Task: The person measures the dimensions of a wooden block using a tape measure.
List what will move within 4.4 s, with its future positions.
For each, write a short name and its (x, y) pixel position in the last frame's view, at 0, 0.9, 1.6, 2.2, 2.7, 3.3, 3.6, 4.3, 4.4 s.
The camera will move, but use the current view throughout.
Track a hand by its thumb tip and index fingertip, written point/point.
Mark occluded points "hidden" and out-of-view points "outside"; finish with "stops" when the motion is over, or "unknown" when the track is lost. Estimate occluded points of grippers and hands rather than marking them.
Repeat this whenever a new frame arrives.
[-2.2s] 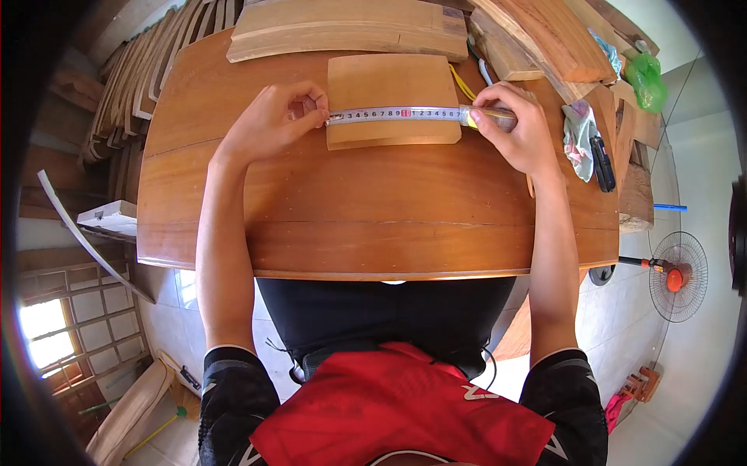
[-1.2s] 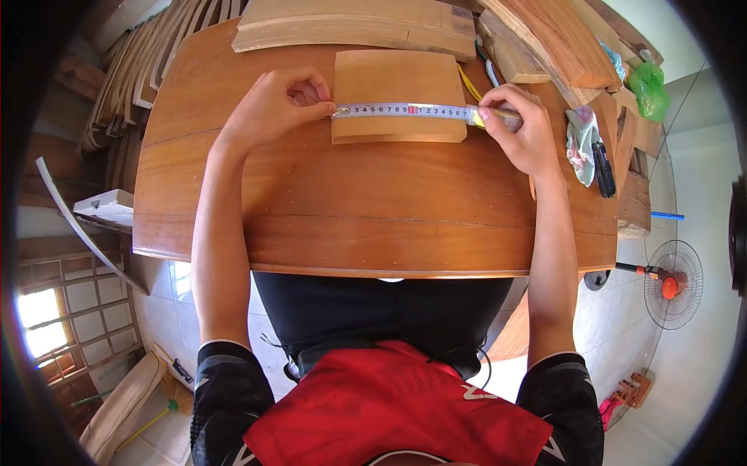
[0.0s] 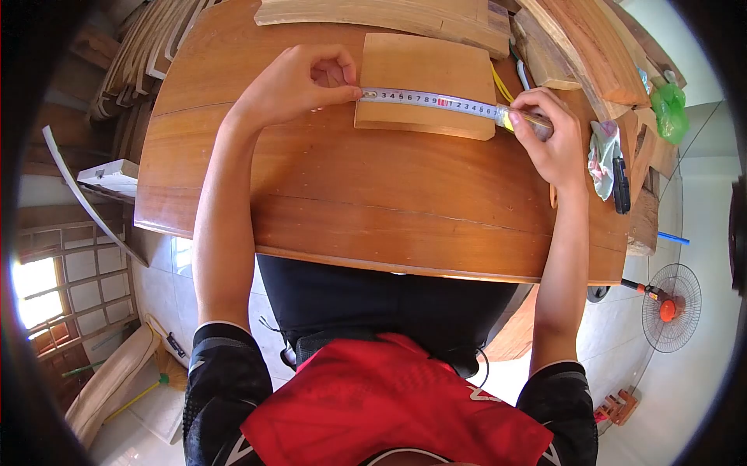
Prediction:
rectangular wooden block: (426, 84) (426, 84) (426, 84) (439, 83) (433, 38) (456, 55) (481, 62) stops
yellow and clear tape measure: (523, 121) (526, 120) (544, 109) (538, 106) (572, 106) (568, 99) (579, 117) (565, 106) (563, 106)
left hand: (358, 92)/(345, 86) (355, 88)/(347, 84) (333, 42)/(330, 50) (440, 152)/(471, 61) (422, 86)/(433, 4) (485, 120)/outside (496, 148)/outside unknown
right hand: (508, 114)/(518, 110) (508, 113)/(518, 107) (561, 92)/(544, 86) (529, 94)/(525, 88) (576, 86)/(568, 84) (576, 99)/(563, 78) (609, 132)/(567, 85) (587, 104)/(559, 80) (586, 104)/(555, 79)

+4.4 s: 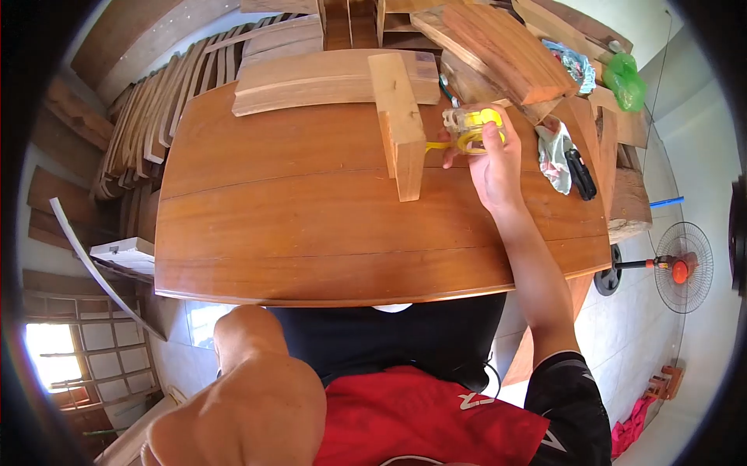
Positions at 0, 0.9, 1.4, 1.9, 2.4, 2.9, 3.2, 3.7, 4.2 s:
rectangular wooden block: (398, 121) (398, 121) (398, 121) (398, 121) (409, 127) (413, 128) (418, 120) (363, 99) (354, 96)
yellow and clear tape measure: (475, 129) (471, 133) (469, 135) (470, 134) (500, 136) (502, 131) (502, 127) (463, 130) (457, 136)
left hand: outside outside outside (338, 147)/(348, 85) (418, 138)/(414, 84) (438, 132)/(477, 99) (433, 121)/(480, 105) (322, 51)/(327, 23) (308, 48)/(316, 22)
right hand: (490, 120)/(466, 108) (487, 127)/(462, 114) (484, 130)/(461, 115) (481, 130)/(464, 113) (499, 144)/(510, 112) (478, 128)/(500, 110) (476, 123)/(495, 108) (443, 128)/(457, 116) (438, 134)/(442, 123)

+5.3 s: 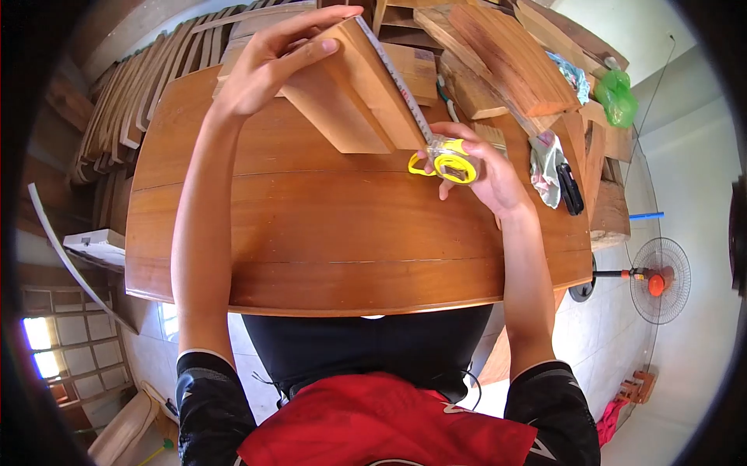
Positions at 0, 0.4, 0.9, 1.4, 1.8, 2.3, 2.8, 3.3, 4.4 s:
yellow and clear tape measure: (454, 161) (455, 163) (455, 169) (459, 170) (456, 172) (459, 171) (457, 171) (455, 174) (448, 178)
left hand: (325, 42)/(343, 15) (313, 38)/(329, 10) (320, 42)/(337, 15) (337, 42)/(354, 13) (345, 48)/(363, 19) (333, 40)/(355, 16) (337, 28)/(359, 7) (326, 36)/(344, 21) (324, 31)/(339, 20)
right hand: (467, 137)/(430, 128) (464, 140)/(429, 145) (455, 146)/(426, 159) (455, 141)/(434, 157) (451, 142)/(431, 159) (453, 142)/(434, 158) (453, 141)/(433, 156) (443, 147)/(430, 160) (447, 151)/(423, 159)

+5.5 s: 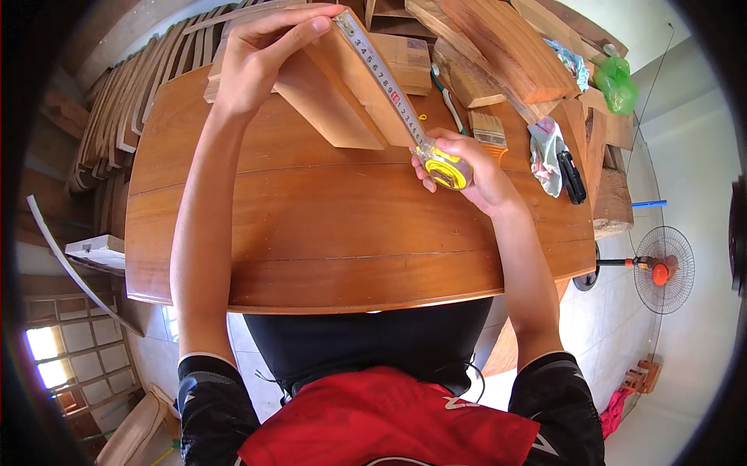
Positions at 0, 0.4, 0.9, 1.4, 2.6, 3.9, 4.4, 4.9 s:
yellow and clear tape measure: (445, 168) (442, 172) (445, 173) (442, 179) (435, 159) (432, 143) stops
left hand: (305, 25)/(320, 14) (302, 23)/(319, 13) (293, 26)/(310, 15) (300, 26)/(317, 17) (335, 21)/(343, 10) (297, 11)/(303, 11) (314, 9)/(321, 7) (313, 10)/(320, 5)
right hand: (442, 138)/(414, 150) (447, 151)/(407, 151) (438, 148)/(409, 157) (426, 152)/(409, 160) (417, 135)/(421, 143) (414, 145)/(421, 117) (419, 138)/(424, 121) (417, 138)/(423, 122)

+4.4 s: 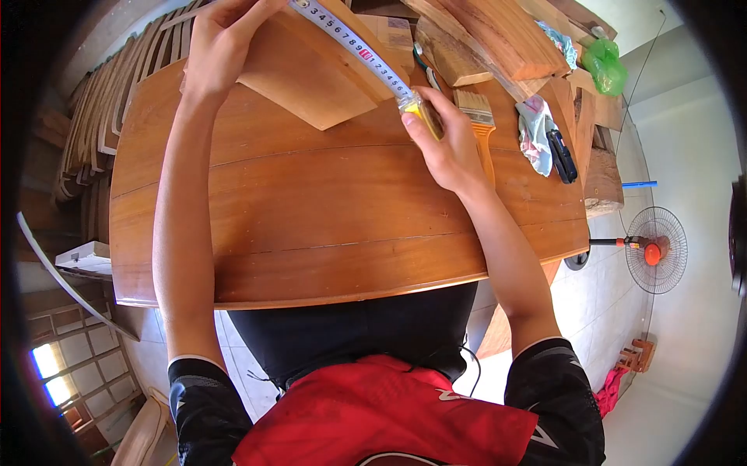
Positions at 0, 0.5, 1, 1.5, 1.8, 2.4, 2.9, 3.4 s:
yellow and clear tape measure: (421, 119) (417, 123) (416, 123) (419, 126) (420, 126) (413, 132) (404, 132) (405, 132)
right hand: (402, 117)/(407, 100) (400, 117)/(405, 101) (400, 118)/(407, 102) (404, 113)/(405, 110) (401, 112)/(406, 106) (393, 119)/(401, 115) (386, 119)/(395, 114) (390, 112)/(393, 123)

